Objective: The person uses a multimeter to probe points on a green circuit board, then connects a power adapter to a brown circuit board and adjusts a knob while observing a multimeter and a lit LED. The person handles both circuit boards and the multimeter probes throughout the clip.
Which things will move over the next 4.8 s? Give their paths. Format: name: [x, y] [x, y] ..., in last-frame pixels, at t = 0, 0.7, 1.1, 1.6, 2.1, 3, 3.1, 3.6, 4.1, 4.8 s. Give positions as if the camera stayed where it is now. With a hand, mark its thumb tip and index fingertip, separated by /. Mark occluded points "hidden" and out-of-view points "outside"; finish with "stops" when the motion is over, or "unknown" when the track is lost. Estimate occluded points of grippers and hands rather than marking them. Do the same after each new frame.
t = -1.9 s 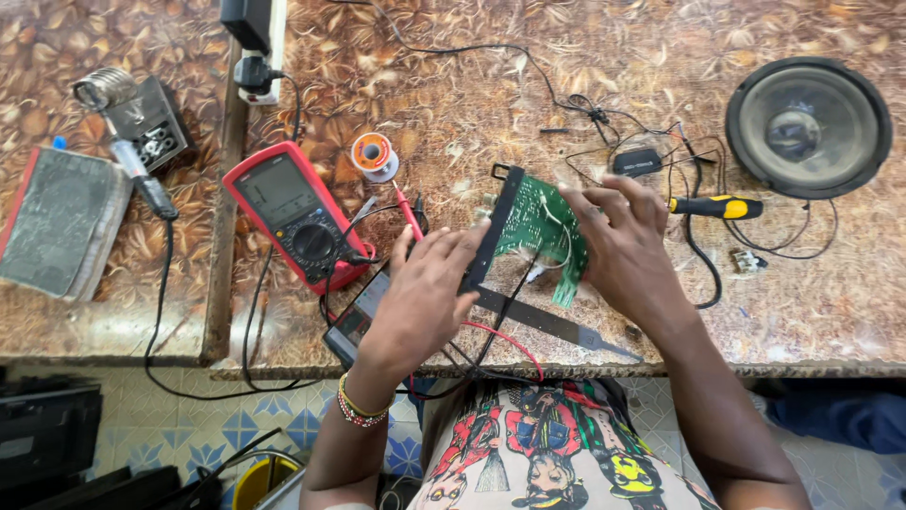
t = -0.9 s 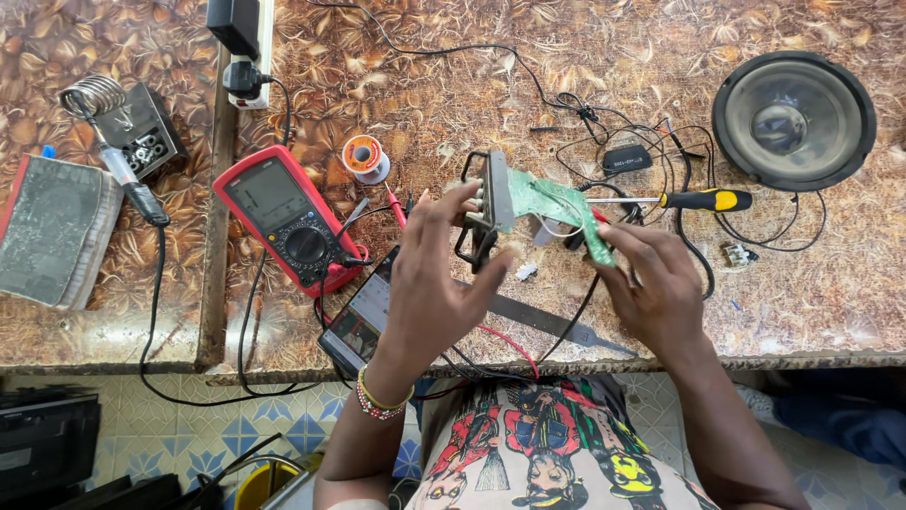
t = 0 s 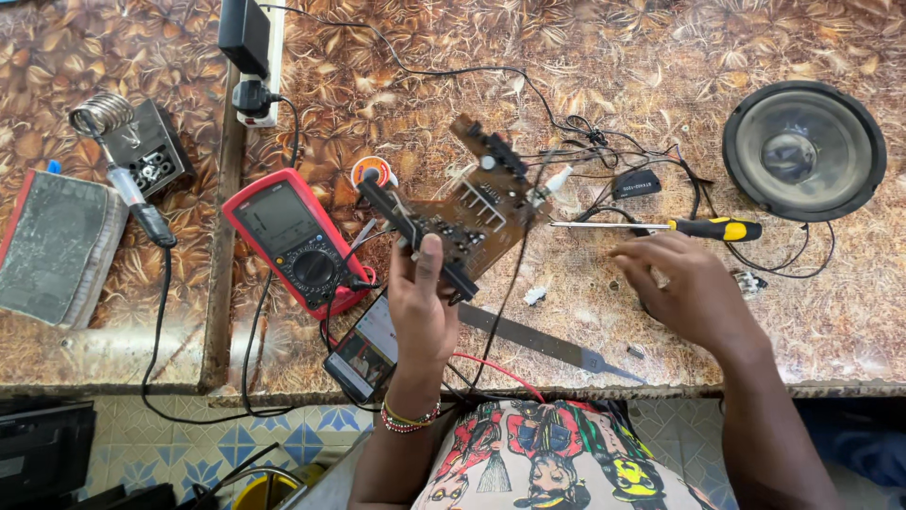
amplifier circuit board with knob panel: [460, 220] [463, 213] [474, 227] [514, 245] [515, 248] [522, 253] [522, 252] [525, 253] [543, 239] [537, 247]
black power cable with barrel plug: [609, 213] [581, 203] [611, 230] [598, 176] [592, 185] [591, 196] [591, 196] [597, 198] [612, 197] [610, 209]
yellow and black screwdriver: [697, 228] [688, 187] [701, 180] stops
left hand: [432, 248]/[430, 229] [420, 244]/[414, 222] [430, 237]/[422, 211] [469, 254]/[453, 216] [470, 248]/[459, 214] [479, 257]/[471, 217] [482, 252]/[472, 212] [489, 255]/[475, 216] [531, 279]/[498, 207] [518, 283]/[498, 220]
right hand: [616, 267]/[611, 257] [591, 221]/[587, 195] [621, 245]/[607, 221] [617, 185]/[611, 168] [608, 192]/[600, 177] [606, 206]/[598, 194] [605, 207]/[598, 194] [600, 212]/[593, 194] [613, 214]/[609, 197] [616, 226]/[616, 209]

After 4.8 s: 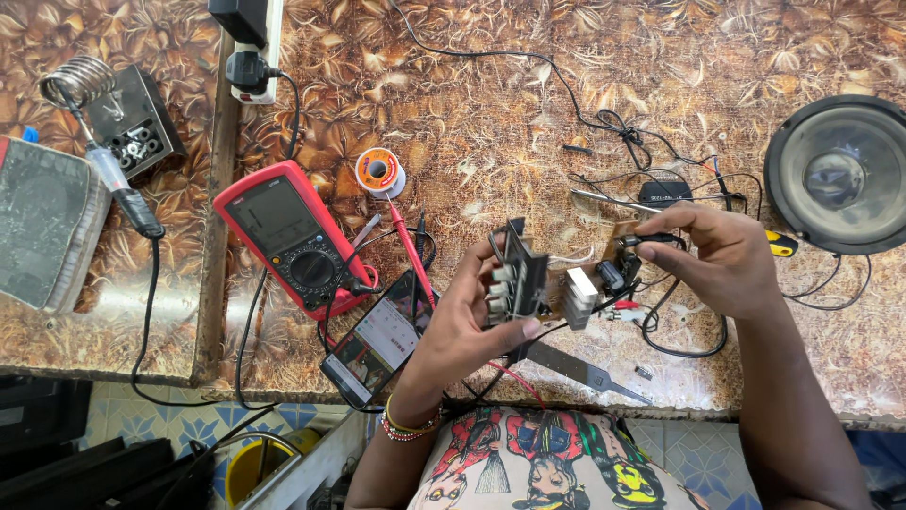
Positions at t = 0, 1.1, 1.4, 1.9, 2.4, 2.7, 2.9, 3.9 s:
amplifier circuit board with knob panel: [558, 280] [546, 286] [545, 286] [546, 286] [540, 277] [536, 268] [531, 266] [532, 248]
black power cable with barrel plug: [640, 241] [624, 234] [625, 236] [624, 233] [618, 220] [603, 220] stops
yellow and black screwdriver: [772, 242] [772, 242] [772, 242] [772, 242] [772, 242] [772, 242] [725, 249] [758, 317]
left hand: [536, 323]/[516, 242] [506, 280]/[500, 235] [500, 279]/[507, 247] [506, 285]/[508, 238] [501, 274]/[501, 234] [503, 265]/[467, 232] [500, 264]/[462, 225] [498, 256]/[472, 215]
right hand: [641, 251]/[643, 232] [624, 244]/[622, 228] [625, 246]/[624, 230] [626, 244]/[624, 228] [643, 229]/[645, 209] [650, 225]/[651, 216] [675, 215]/[676, 216] [552, 353]/[554, 313]

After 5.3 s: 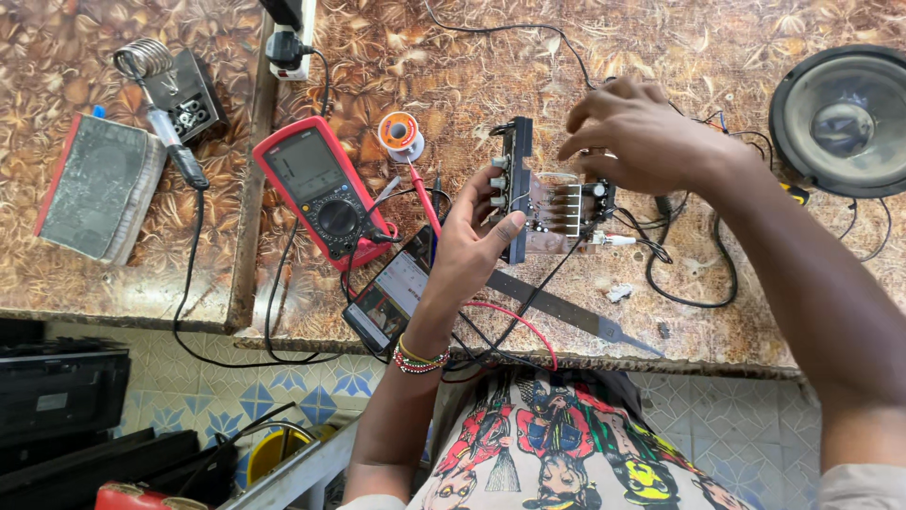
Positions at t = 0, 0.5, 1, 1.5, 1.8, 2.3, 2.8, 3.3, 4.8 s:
left hand: [522, 214]/[501, 165] [517, 218]/[497, 169] [513, 215]/[493, 175] [511, 215]/[485, 180] [510, 212]/[480, 180] [483, 198]/[478, 179] [530, 223]/[477, 171] [523, 219]/[474, 167] [521, 213]/[477, 164]
right hand: [575, 173]/[559, 163] [560, 167]/[552, 148] [547, 114]/[562, 87] [559, 142]/[555, 106] [621, 219]/[612, 192] [616, 263]/[613, 238] [610, 259]/[612, 241] [614, 251]/[612, 229] [611, 247]/[611, 230]

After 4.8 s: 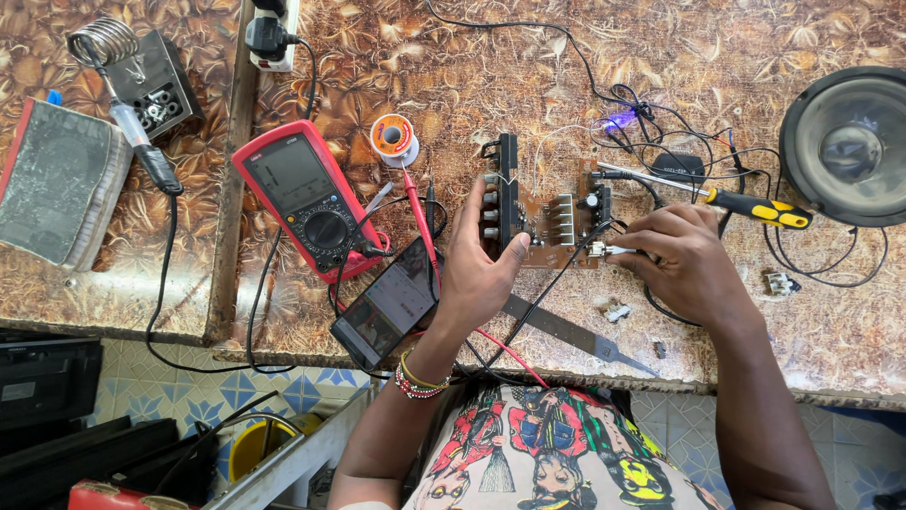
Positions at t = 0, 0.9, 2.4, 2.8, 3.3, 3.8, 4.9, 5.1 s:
right hand: [614, 266]/[613, 247] [613, 269]/[608, 236] [621, 256]/[623, 240] [617, 258]/[622, 245] [599, 252]/[617, 229] [669, 222]/[663, 219] [565, 275]/[582, 212] [563, 277]/[582, 217]

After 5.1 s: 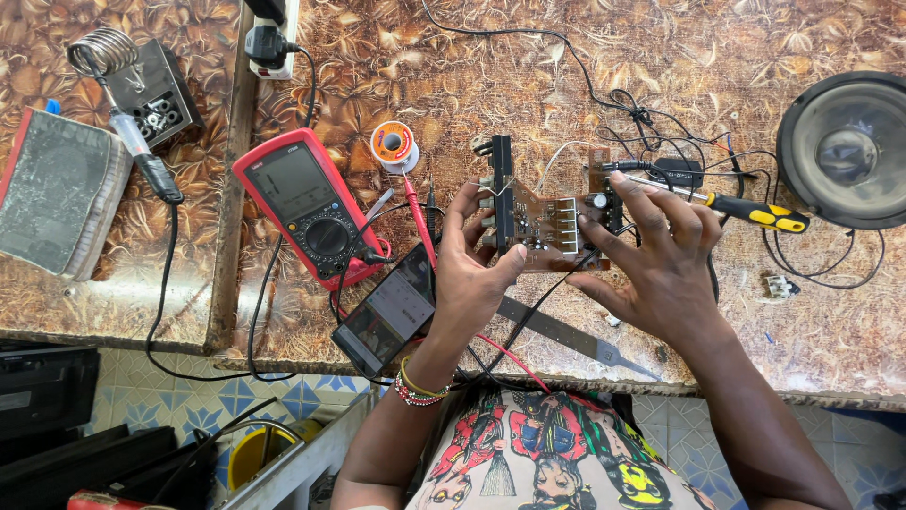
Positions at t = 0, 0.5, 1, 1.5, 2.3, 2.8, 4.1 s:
right hand: [564, 285]/[583, 225] [565, 278]/[589, 236] [570, 273]/[593, 247] [572, 270]/[593, 244] [574, 270]/[595, 246] [644, 232]/[643, 212] [624, 267]/[629, 245]

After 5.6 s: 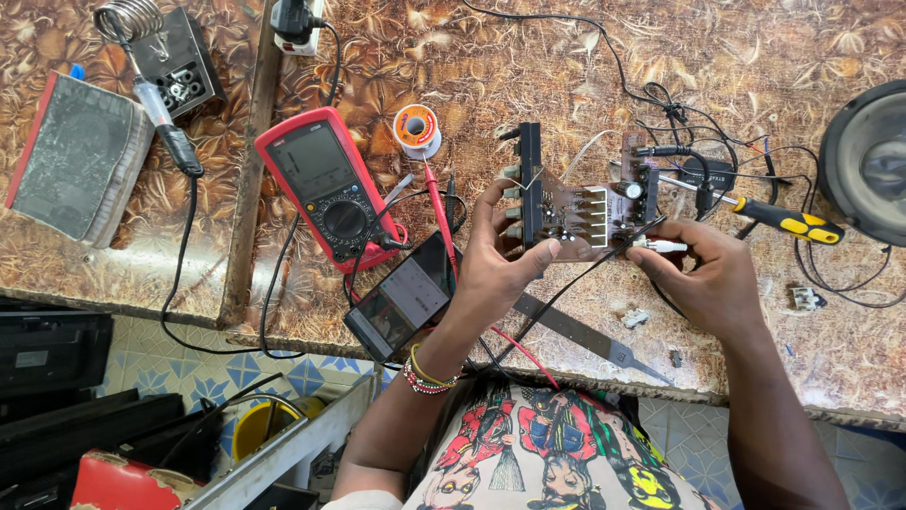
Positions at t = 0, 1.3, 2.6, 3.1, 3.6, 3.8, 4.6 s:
amplifier circuit board with knob panel: [576, 207] [574, 208] [574, 208] [572, 206] [582, 204] [586, 206] [595, 199]
left hand: [552, 243]/[511, 179] [543, 247]/[512, 176] [545, 246]/[510, 181] [547, 242]/[501, 170] [497, 205]/[512, 172] [506, 216]/[509, 203] [522, 229]/[519, 212]
right hand: [633, 255]/[645, 241] [625, 264]/[647, 248] [627, 264]/[648, 247] [622, 273]/[643, 240] [632, 267]/[654, 237] [636, 266]/[655, 241] [641, 265]/[661, 235]

